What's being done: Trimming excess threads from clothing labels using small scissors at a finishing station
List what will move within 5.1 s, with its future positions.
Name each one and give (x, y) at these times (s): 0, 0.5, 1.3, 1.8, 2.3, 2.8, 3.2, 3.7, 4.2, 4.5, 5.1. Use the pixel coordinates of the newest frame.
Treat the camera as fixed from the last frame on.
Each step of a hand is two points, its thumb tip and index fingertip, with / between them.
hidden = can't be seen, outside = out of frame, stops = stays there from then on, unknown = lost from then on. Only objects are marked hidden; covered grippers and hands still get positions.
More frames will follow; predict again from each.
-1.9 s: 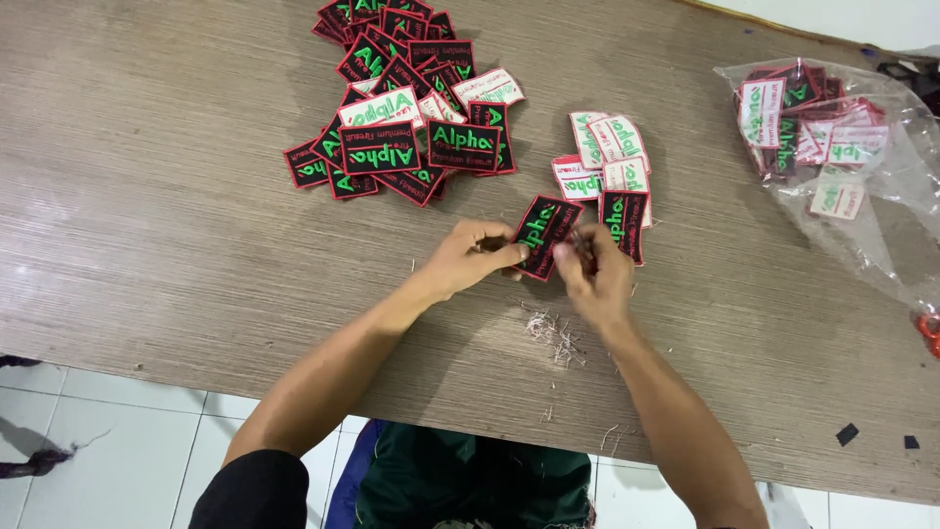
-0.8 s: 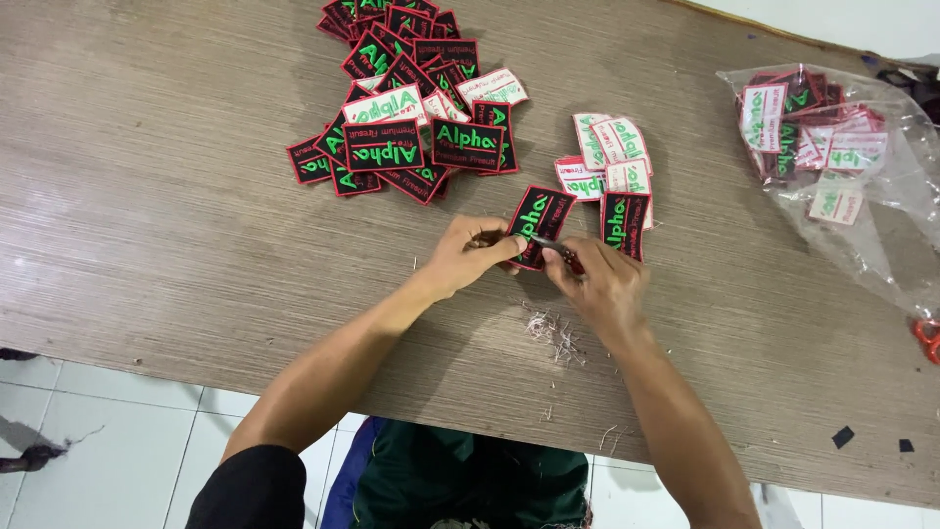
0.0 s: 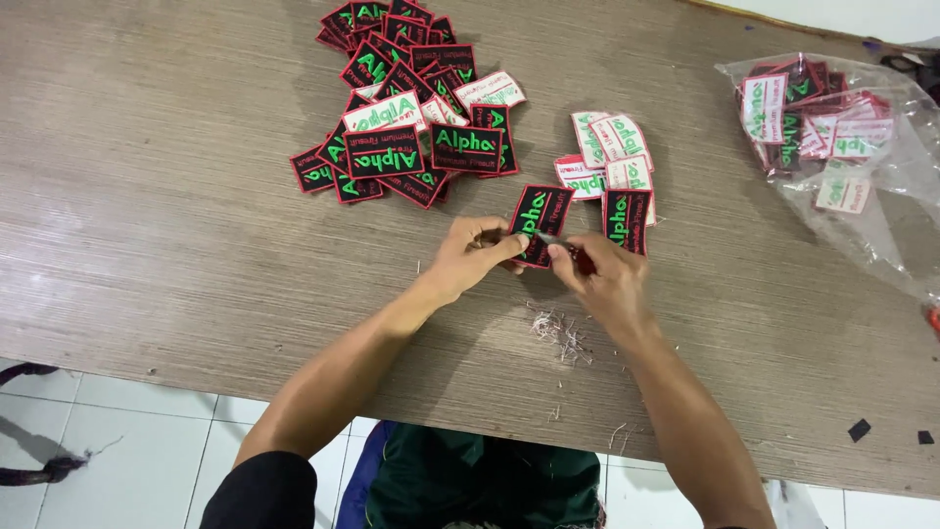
black Alpha label with red border: (539, 225) (534, 222) (534, 226) (532, 226) (531, 224) (535, 227) (538, 236) (530, 239) (521, 215) (450, 174) (454, 181)
small red-handled thread snips: (570, 251) (567, 250) (565, 255) (574, 248) (602, 228) (598, 231) (579, 262) (574, 263) (579, 261) (629, 239) (666, 216)
left hand: (524, 239)/(522, 247) (525, 237)/(525, 243) (524, 242)/(527, 248) (526, 243)/(525, 251) (525, 239)/(527, 247) (528, 243)/(529, 250) (535, 245)/(532, 256) (487, 214)/(508, 245) (513, 228)/(505, 231) (422, 189)/(501, 222) (567, 341)/(570, 301)
right hand: (551, 249)/(571, 246) (555, 252)/(579, 246) (547, 256)/(567, 249) (555, 251)/(574, 250) (628, 220)/(586, 239) (620, 225)/(582, 240) (553, 255)/(558, 263) (552, 253)/(555, 276) (555, 250)/(551, 265) (615, 220)/(598, 230) (650, 197)/(647, 214)

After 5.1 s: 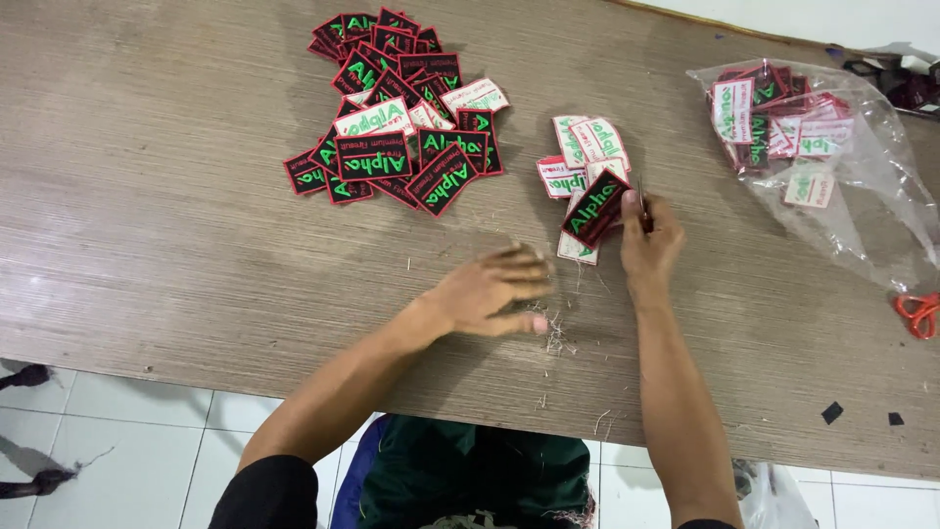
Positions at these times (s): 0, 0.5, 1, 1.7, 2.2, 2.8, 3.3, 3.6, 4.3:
black Alpha label with red border: (596, 207) (562, 248) (535, 262) (514, 248) (522, 250) (522, 253) (521, 255) (527, 247) (525, 234)
small red-handled thread snips: (643, 212) (600, 234) (575, 246) (566, 226) (564, 235) (564, 239) (570, 231) (578, 225) (575, 235)
left hand: (549, 327)/(554, 292) (545, 235)/(551, 224) (523, 228)/(525, 257) (521, 219)/(524, 218) (520, 221)/(522, 217) (521, 222)/(523, 218) (531, 231)/(529, 216) (507, 192)/(523, 211) (520, 221)/(520, 214)
right hand: (628, 193)/(626, 210) (575, 220)/(570, 229) (551, 232)/(554, 231) (572, 218)/(558, 221) (548, 234)/(570, 231) (545, 232)/(564, 233) (549, 229)/(550, 238) (553, 225)/(557, 238) (565, 237)/(565, 235)

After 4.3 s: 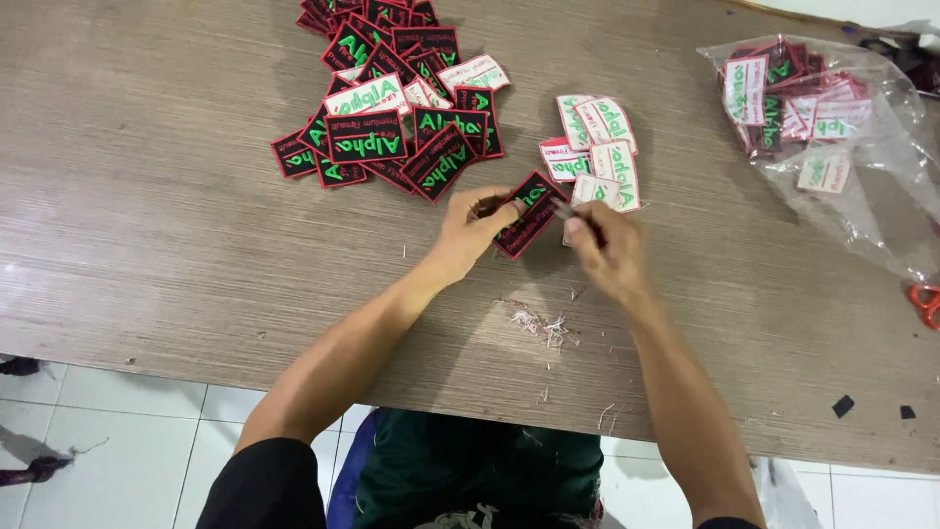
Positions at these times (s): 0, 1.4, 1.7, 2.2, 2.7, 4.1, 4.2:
black Alpha label with red border: (529, 215) (532, 226) (534, 217) (532, 209) (514, 188) (526, 198) (528, 202)
small red-handled thread snips: (580, 219) (588, 217) (616, 211) (565, 236) (578, 212) (543, 223) (552, 224)
left hand: (523, 204)/(522, 197) (533, 215)/(536, 212) (527, 210)/(521, 197) (532, 202)/(529, 195) (503, 182)/(506, 183) (519, 192)/(521, 196) (523, 192)/(521, 197)
right hand: (570, 221)/(569, 219) (545, 219)/(564, 203) (607, 187)/(591, 199) (551, 212)/(550, 212) (567, 210)/(581, 205) (532, 216)/(539, 207) (541, 212)/(548, 206)

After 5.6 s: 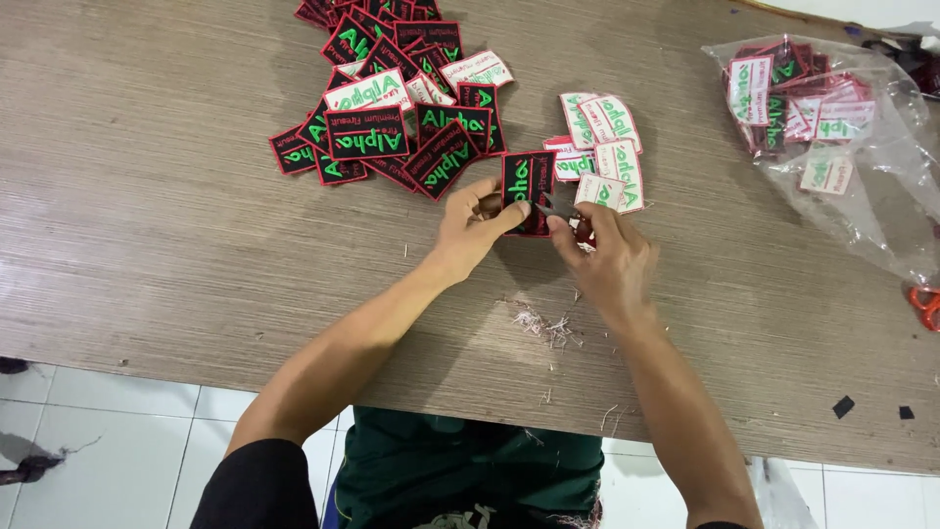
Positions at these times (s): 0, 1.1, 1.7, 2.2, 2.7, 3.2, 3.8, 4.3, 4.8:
small red-handled thread snips: (573, 219) (581, 220) (579, 222) (580, 222) (578, 225) (592, 224) (571, 226) (574, 227) (558, 247)
left hand: (532, 205)/(522, 184) (531, 205)/(524, 169) (532, 207)/(533, 203) (529, 211)/(531, 208) (536, 213)/(536, 203) (533, 220)/(531, 209) (533, 215)/(524, 183) (534, 215)/(523, 179) (536, 213)/(509, 178)
right hand: (556, 219)/(578, 215) (569, 218)/(589, 221) (563, 221)/(588, 222) (568, 223)/(592, 220) (565, 223)/(591, 222) (575, 222)/(593, 219) (555, 227)/(577, 222) (558, 223)/(572, 235) (566, 222)/(554, 223)

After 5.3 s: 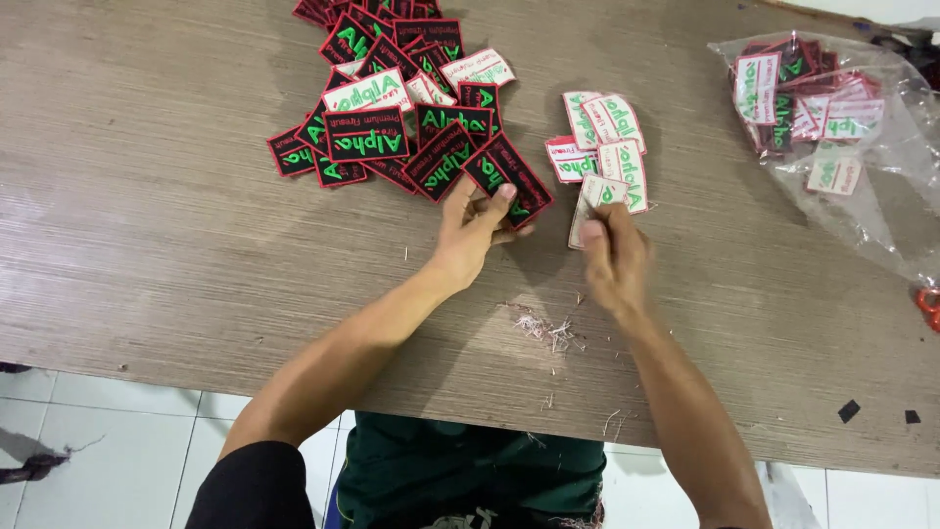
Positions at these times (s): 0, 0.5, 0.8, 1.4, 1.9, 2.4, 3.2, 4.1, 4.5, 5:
black Alpha label with red border: (508, 179) (512, 189) (508, 187) (514, 194) (517, 199) (522, 204) (533, 202) (547, 226) (543, 229) (539, 227)
small red-handled thread snips: (599, 219) (578, 230) (581, 223) (577, 224) (583, 228) (579, 228) (592, 226) (584, 226) (575, 228) (572, 229)
left hand: (512, 186)/(495, 169) (518, 195)/(504, 181) (516, 199)/(506, 185) (521, 208)/(515, 194) (540, 206)/(533, 201) (537, 220)/(530, 224) (467, 160)/(492, 157) (533, 212)/(537, 194) (539, 215)/(535, 198) (529, 207)/(532, 200)
right hand: (595, 225)/(585, 226) (564, 224)/(578, 222) (567, 221)/(581, 221) (563, 224)/(574, 232) (566, 220)/(574, 238) (562, 227)/(584, 231) (573, 220)/(570, 227) (576, 225)/(593, 215) (568, 230)/(584, 221) (558, 225)/(578, 220)

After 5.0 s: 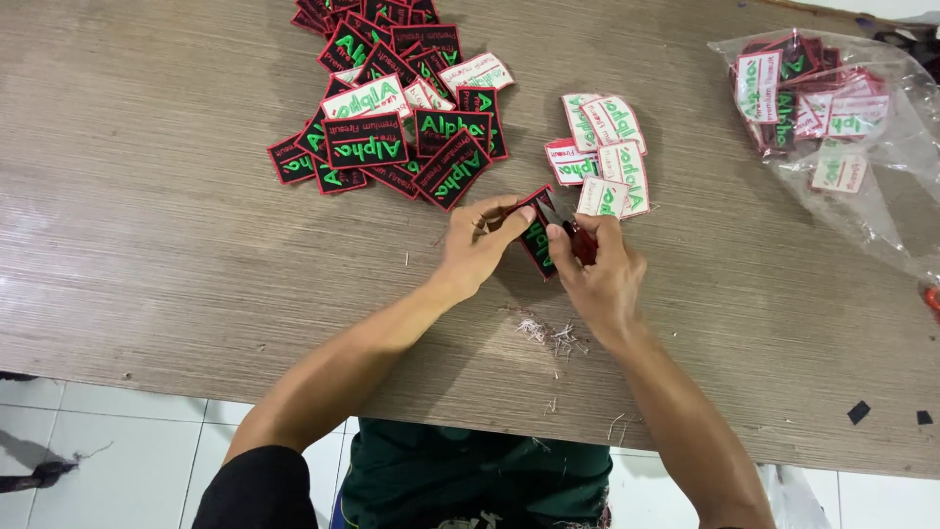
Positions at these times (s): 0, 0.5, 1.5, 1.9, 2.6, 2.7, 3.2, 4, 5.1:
black Alpha label with red border: (539, 231) (543, 239) (538, 233) (542, 228) (544, 250) (546, 250) (538, 239) (544, 228) (544, 233)
small red-handled thread snips: (573, 232) (588, 238) (581, 224) (600, 213) (569, 246) (568, 242) (623, 232) (570, 230) (567, 231)
left hand: (529, 211)/(531, 204) (533, 211)/(540, 200) (467, 163)/(482, 151) (531, 209)/(523, 164) (543, 226)/(537, 176) (537, 228)/(536, 179) (528, 215)/(534, 192) (531, 207)/(528, 199) (531, 206)/(534, 200)
right hand: (559, 228)/(578, 223) (562, 232)/(563, 236) (557, 224)/(559, 241) (593, 222)/(597, 213) (555, 230)/(568, 218) (564, 229)/(564, 222) (603, 217)/(590, 223) (558, 229)/(576, 221) (554, 225)/(563, 236)

